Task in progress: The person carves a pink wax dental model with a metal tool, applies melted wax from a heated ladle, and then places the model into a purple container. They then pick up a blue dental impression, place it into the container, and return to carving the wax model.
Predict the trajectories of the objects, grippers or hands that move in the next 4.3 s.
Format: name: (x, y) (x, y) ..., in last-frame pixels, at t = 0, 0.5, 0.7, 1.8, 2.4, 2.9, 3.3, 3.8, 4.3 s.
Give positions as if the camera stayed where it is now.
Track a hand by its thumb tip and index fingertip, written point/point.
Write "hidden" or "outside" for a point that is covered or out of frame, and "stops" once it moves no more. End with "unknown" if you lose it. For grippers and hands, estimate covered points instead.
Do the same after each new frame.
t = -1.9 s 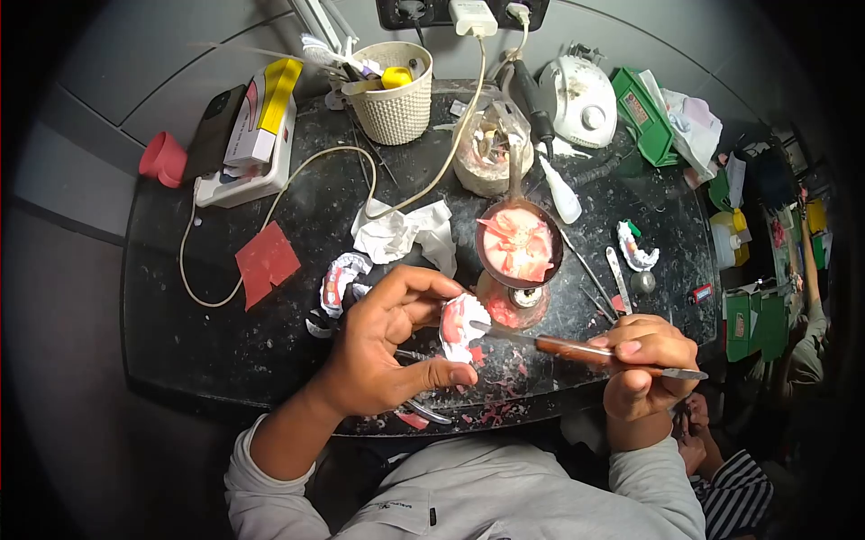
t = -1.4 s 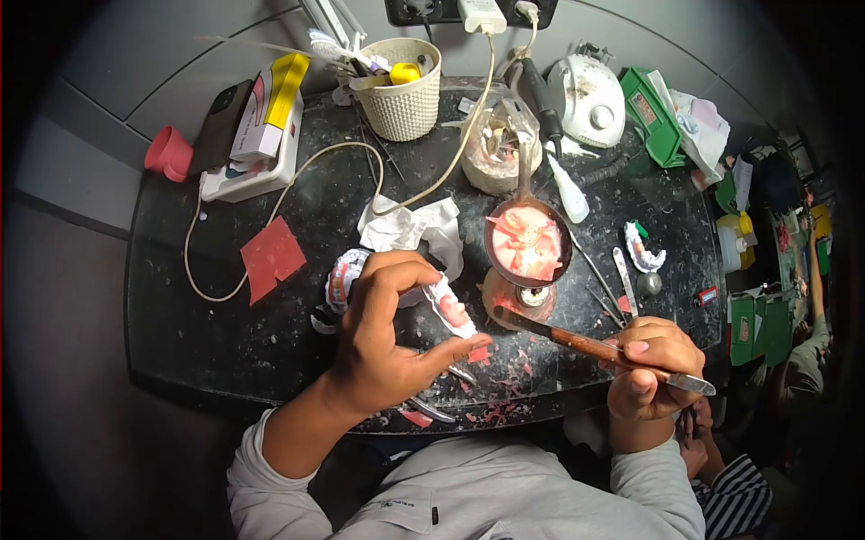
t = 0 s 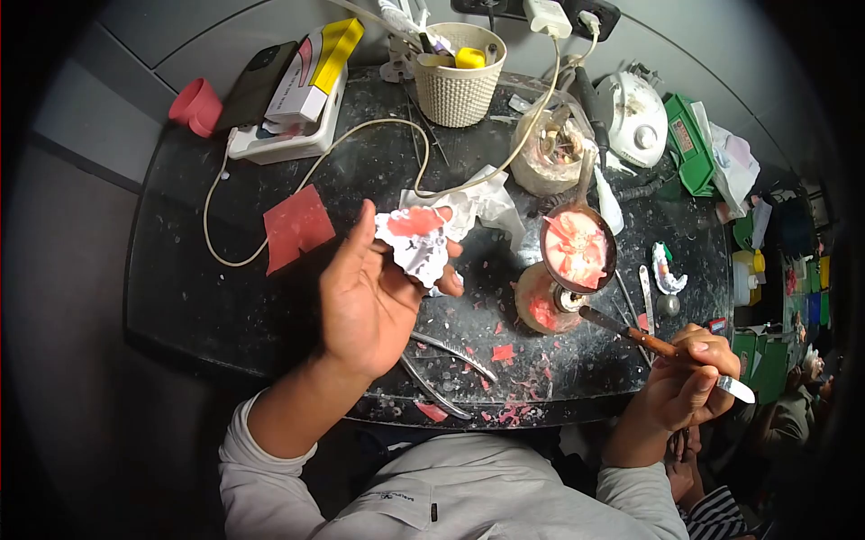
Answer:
white dental cast with pink wax: (415, 240) (434, 240) (446, 229) (440, 291) (440, 275) (466, 289) (474, 295) (473, 291) (471, 287)
wooden-handled wax knife: (655, 344) (662, 341) (661, 342) (663, 334) (675, 337) (672, 334) (697, 309) (671, 289) (669, 284)
left hand: (354, 204)/(436, 210) (368, 204)/(437, 194) (434, 240)/(459, 198) (376, 260)/(477, 252) (399, 209)/(478, 256) (431, 244)/(493, 255) (452, 266)/(505, 259) (450, 263)/(499, 253) (449, 257)/(497, 250)
right hand: (708, 381)/(698, 340) (715, 369)/(704, 335) (713, 366)/(703, 336) (712, 352)/(700, 324) (708, 334)/(699, 330) (704, 334)/(698, 331) (743, 331)/(727, 310) (710, 295)/(702, 290) (709, 287)/(699, 281)

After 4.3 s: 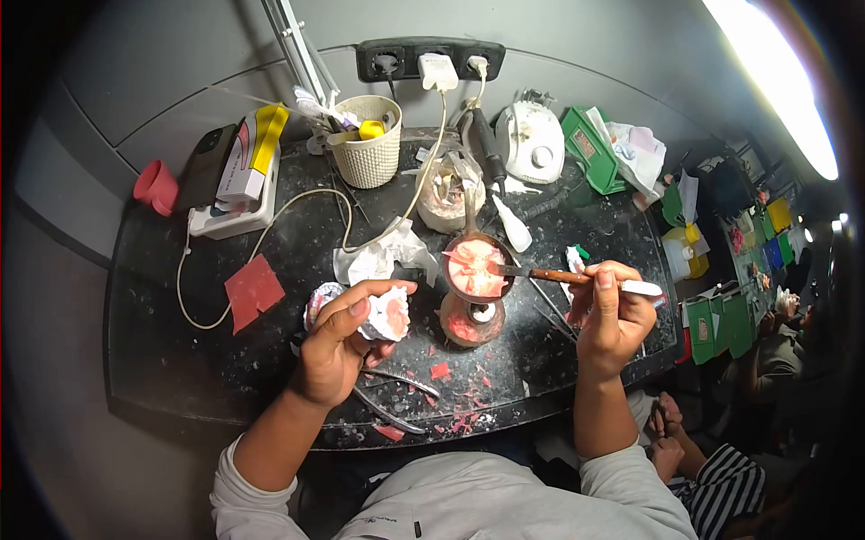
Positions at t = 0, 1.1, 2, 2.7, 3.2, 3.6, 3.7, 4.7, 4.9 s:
white dental cast with pink wax: (385, 315) (427, 335) (430, 340) (429, 342) (429, 342) (428, 342) (429, 342) (406, 354) (402, 355)
wooden-handled wax knife: (564, 277) (573, 321) (555, 373) (556, 376) (556, 374) (559, 373) (557, 374) (585, 314) (587, 314)
left hand: (358, 293)/(407, 284) (417, 365)/(433, 292) (426, 351)/(431, 301) (423, 354)/(427, 298) (424, 355)/(426, 298) (424, 356)/(427, 300) (426, 357)/(433, 304) (366, 328)/(444, 334) (360, 327)/(443, 337)
right hand: (602, 268)/(593, 266) (617, 320)/(603, 305) (597, 393)/(580, 356) (599, 395)/(578, 357) (601, 387)/(580, 353) (602, 388)/(581, 355) (602, 387)/(581, 353) (640, 301)/(615, 293) (640, 301)/(617, 294)

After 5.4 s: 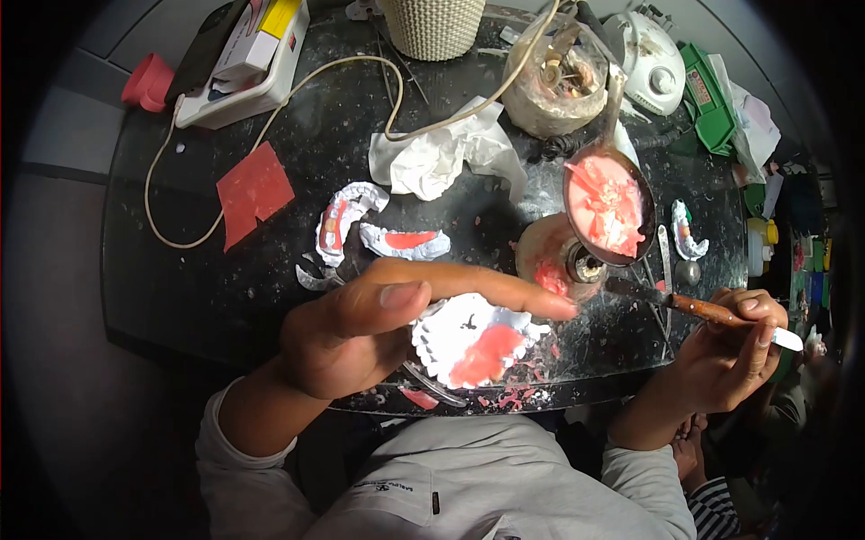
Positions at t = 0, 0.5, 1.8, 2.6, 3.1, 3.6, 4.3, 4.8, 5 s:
white dental cast with pink wax: (473, 340) (464, 345) (434, 287) (422, 202) (422, 204) (456, 210) (445, 229) (466, 307) (452, 325)
wooden-handled wax knife: (704, 309) (712, 296) (683, 285) (616, 285) stops
flat steel scalpel: (666, 263) (666, 263) (666, 263) (666, 263) (666, 263) (666, 263) (716, 333) (703, 494) (663, 493)
left hand: (411, 282)/(536, 303) (392, 231)/(521, 320) (328, 175)/(488, 262) (363, 150)/(432, 168) (329, 164)/(422, 146) (444, 259)/(444, 127) (385, 224)/(434, 140) (500, 394)/(523, 212) (502, 451)/(521, 242)
right hand: (772, 330)/(751, 301) (778, 319)/(761, 292) (714, 228)/(697, 257) (714, 224)/(709, 244) (683, 322)/(695, 312) (679, 311)/(682, 312) (703, 327)/(705, 323) (663, 465)/(675, 436) (598, 432)/(630, 417)

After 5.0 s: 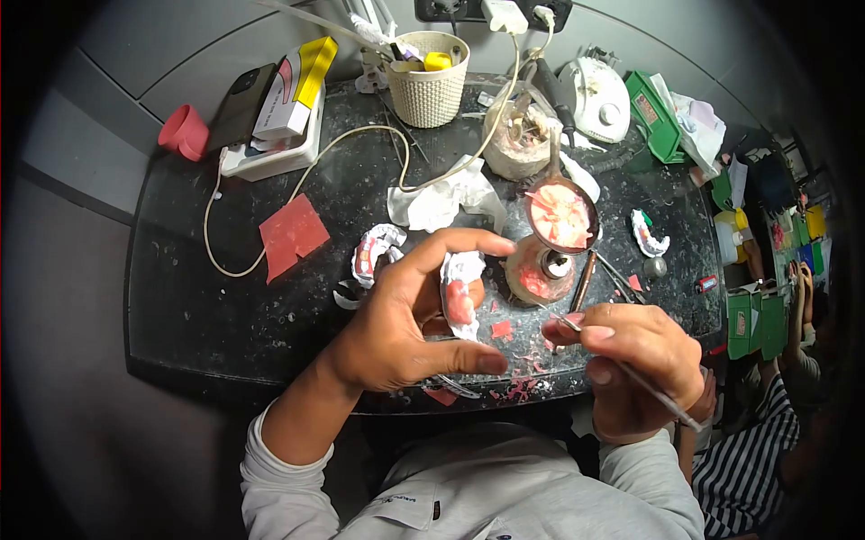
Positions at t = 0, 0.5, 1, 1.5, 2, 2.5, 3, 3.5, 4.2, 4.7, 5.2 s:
white dental cast with pink wax: (462, 294) (474, 321) (473, 323) (471, 313) (457, 294) (466, 279) (484, 283) (485, 282) (482, 286) stops
flat steel scalpel: (630, 373) (560, 371) (563, 385) (612, 355) (587, 365) (576, 355) (558, 371) (557, 383) (567, 381) (573, 377) (582, 351)
left hand: (507, 374)/(499, 243) (498, 381)/(513, 296) (490, 382)/(509, 299) (499, 366)/(504, 291) (510, 356)/(473, 271) (491, 319)/(454, 264) (496, 306)/(480, 245) (499, 301)/(487, 247) (497, 299)/(493, 259) (494, 298)/(494, 265) (500, 301)/(497, 267)
right hand: (572, 350)/(582, 320) (510, 360)/(522, 324) (509, 359)/(515, 328) (576, 327)/(580, 304) (541, 362)/(564, 329) (537, 340)/(551, 309) (521, 346)/(527, 309) (512, 340)/(515, 306) (522, 328)/(526, 306) (525, 334)/(528, 308) (537, 315)/(543, 294)

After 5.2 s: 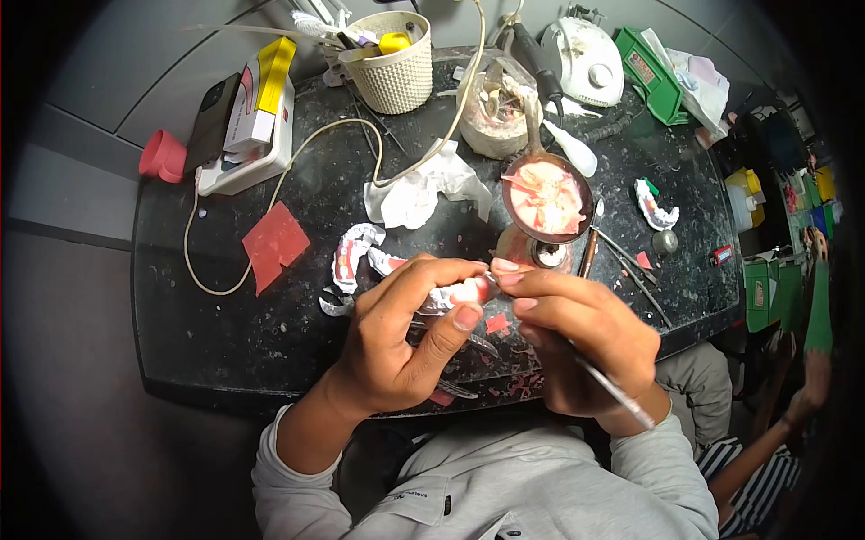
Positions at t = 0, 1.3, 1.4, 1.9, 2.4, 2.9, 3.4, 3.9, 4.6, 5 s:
white dental cast with pink wax: (454, 293) (447, 335) (448, 336) (448, 339) (450, 348) (447, 339) (446, 340) (446, 338) (435, 353) (434, 365)
flat steel scalpel: (576, 355) (579, 333) (578, 329) (578, 327) (602, 392) (597, 385) (561, 405) (563, 406) (576, 400) (569, 377)
left hand: (476, 306)/(473, 266) (493, 354)/(451, 331) (492, 360)/(446, 334) (494, 369)/(452, 341) (485, 392)/(447, 351) (482, 404)/(440, 342) (489, 392)/(446, 345) (487, 382)/(442, 340) (464, 400)/(460, 357) (452, 418)/(486, 378)
right hand: (520, 320)/(519, 299) (519, 343)/(510, 327) (523, 337)/(512, 324) (532, 338)/(511, 322) (542, 423)/(546, 354) (518, 381)/(536, 343) (499, 385)/(498, 360) (497, 382)/(495, 362) (510, 387)/(510, 364) (512, 387)/(504, 360)

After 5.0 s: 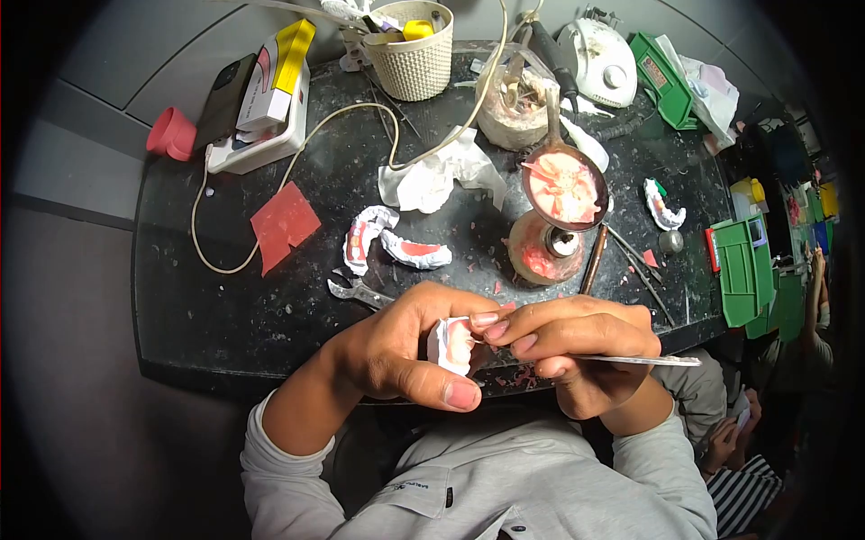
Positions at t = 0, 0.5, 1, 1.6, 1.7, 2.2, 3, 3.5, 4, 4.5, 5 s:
white dental cast with pink wax: (451, 346) (452, 348) (451, 349) (455, 350) (453, 348) (480, 305) stops
flat steel scalpel: (589, 358) (599, 353) (595, 350) (599, 341) (598, 347) (646, 338) (594, 376) (592, 374) (605, 371) (601, 370) (595, 372)
left hand: (470, 399)/(501, 362) (462, 401)/(499, 361) (470, 399)/(495, 364) (465, 403)/(490, 366) (466, 402)/(494, 367) (509, 329)/(506, 293) (516, 350)/(501, 256) (514, 347)/(497, 258) (513, 344)/(500, 257) (508, 332)/(496, 253) (504, 323)/(493, 255)
right hand: (535, 366)/(524, 341) (525, 370)/(521, 351) (533, 365)/(522, 343) (529, 361)/(522, 346) (527, 357)/(520, 342) (602, 403)/(595, 332) (520, 352)/(531, 315) (523, 345)/(525, 313) (528, 356)/(540, 312) (533, 356)/(536, 319) (529, 354)/(537, 320)

